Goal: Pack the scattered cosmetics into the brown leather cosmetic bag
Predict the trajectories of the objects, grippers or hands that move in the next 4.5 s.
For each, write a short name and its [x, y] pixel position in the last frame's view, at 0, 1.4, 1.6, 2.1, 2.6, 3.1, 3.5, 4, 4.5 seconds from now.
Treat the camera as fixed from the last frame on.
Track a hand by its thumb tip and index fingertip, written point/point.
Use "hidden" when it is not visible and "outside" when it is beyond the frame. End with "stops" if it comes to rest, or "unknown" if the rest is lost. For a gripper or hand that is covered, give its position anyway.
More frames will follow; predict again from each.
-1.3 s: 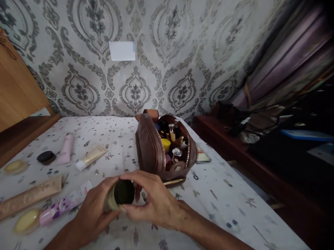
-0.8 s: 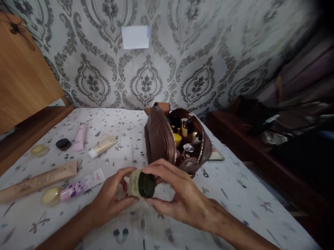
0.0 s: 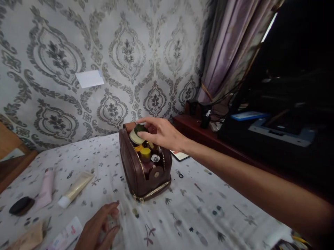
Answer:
pale green jar with dark green lid: [138, 134] [139, 133] [138, 129] [133, 138] [135, 136] [135, 135] [135, 137] [136, 140] [135, 140]
right hand: [139, 133]/[135, 126] [141, 129]/[139, 124] [141, 133]/[138, 121] [130, 135]/[131, 134] [135, 136]/[132, 131] [135, 137]/[131, 132] [137, 141]/[134, 136] [140, 143]/[136, 139] [138, 142]/[137, 139]

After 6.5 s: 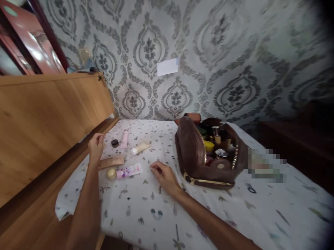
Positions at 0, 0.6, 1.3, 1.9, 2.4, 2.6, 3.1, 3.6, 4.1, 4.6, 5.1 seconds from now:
small amber jar with black lid: [115, 143] [115, 143] [116, 143] [114, 146] [135, 149] [145, 154] [151, 162] stops
left hand: [102, 135]/[105, 136] [110, 146]/[113, 139] [114, 149]/[115, 139] [116, 146]/[113, 144] [140, 153]/[136, 151] [147, 159]/[148, 152] [155, 168]/[155, 162] [122, 146]/[126, 143] [120, 148]/[120, 150] [151, 157]/[153, 155] [153, 164]/[157, 159]
right hand: [153, 168]/[150, 169] [151, 168]/[149, 170] [151, 169]/[149, 171] [152, 169]/[149, 171] [152, 169]/[148, 163] [150, 169]/[152, 155] [151, 169]/[151, 162] stops

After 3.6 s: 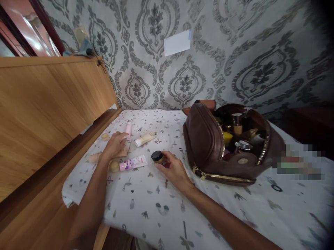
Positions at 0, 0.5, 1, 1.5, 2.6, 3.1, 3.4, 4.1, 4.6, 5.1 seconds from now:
small amber jar with black lid: [158, 157] [158, 157] [158, 157] [159, 155] [169, 152] [165, 152] [166, 152] [166, 152] [170, 152] [174, 152]
left hand: [125, 138]/[129, 135] [123, 140]/[124, 142] [157, 150]/[159, 147] [160, 157]/[163, 152] [166, 158]/[166, 145] [165, 158]/[164, 147] [164, 158]/[164, 146] [167, 159]/[165, 148] [164, 147]/[164, 144] [173, 134]/[174, 139]
right hand: [156, 163]/[157, 154] [156, 163]/[157, 154] [157, 164]/[157, 153] [156, 163]/[158, 154] [166, 152]/[169, 152] [167, 152]/[165, 149] [169, 151]/[168, 151] [170, 150]/[170, 152] [175, 147]/[171, 151] [179, 146]/[172, 151]

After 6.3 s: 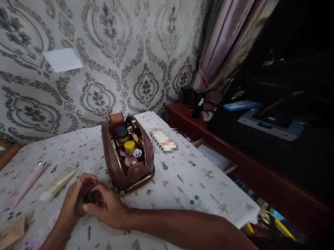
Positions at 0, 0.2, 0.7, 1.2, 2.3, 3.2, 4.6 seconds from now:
small amber jar with black lid: [87, 202] [87, 203] [87, 203] [86, 202] [87, 203] [84, 208] [106, 167]
left hand: [83, 178]/[95, 181] [84, 177]/[95, 181] [85, 177]/[95, 182] [86, 177]/[95, 181] [85, 177]/[95, 181] [83, 162]/[90, 169] unknown
right hand: [81, 210]/[87, 195] [80, 212]/[86, 196] [80, 213]/[85, 196] [80, 213]/[85, 195] [80, 213]/[86, 196] [75, 224]/[81, 202] [100, 174]/[98, 154]

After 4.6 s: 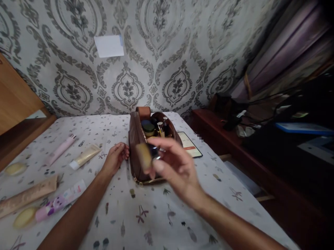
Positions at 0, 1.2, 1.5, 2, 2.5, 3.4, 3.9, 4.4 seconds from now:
small amber jar with black lid: [148, 156] [156, 144] [154, 146] [154, 149] [155, 150] [154, 149] [155, 153] [155, 153]
right hand: [152, 162]/[145, 141] [156, 150]/[155, 143] [154, 152]/[152, 144] [155, 153]/[154, 148] stops

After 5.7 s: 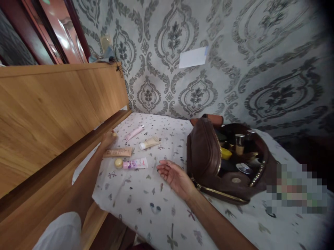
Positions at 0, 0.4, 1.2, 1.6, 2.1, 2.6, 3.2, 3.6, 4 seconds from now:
small round pale yellow container: hidden [148, 140] [165, 159] [165, 158] [167, 161] stops
right hand: [167, 162]/[161, 163] [165, 162]/[161, 160] [170, 159]/[166, 158] [170, 160]/[166, 156] [174, 161]/[166, 158] [176, 161]/[166, 157] [166, 164]/[168, 158] [164, 165]/[168, 160] [167, 163]/[169, 156]

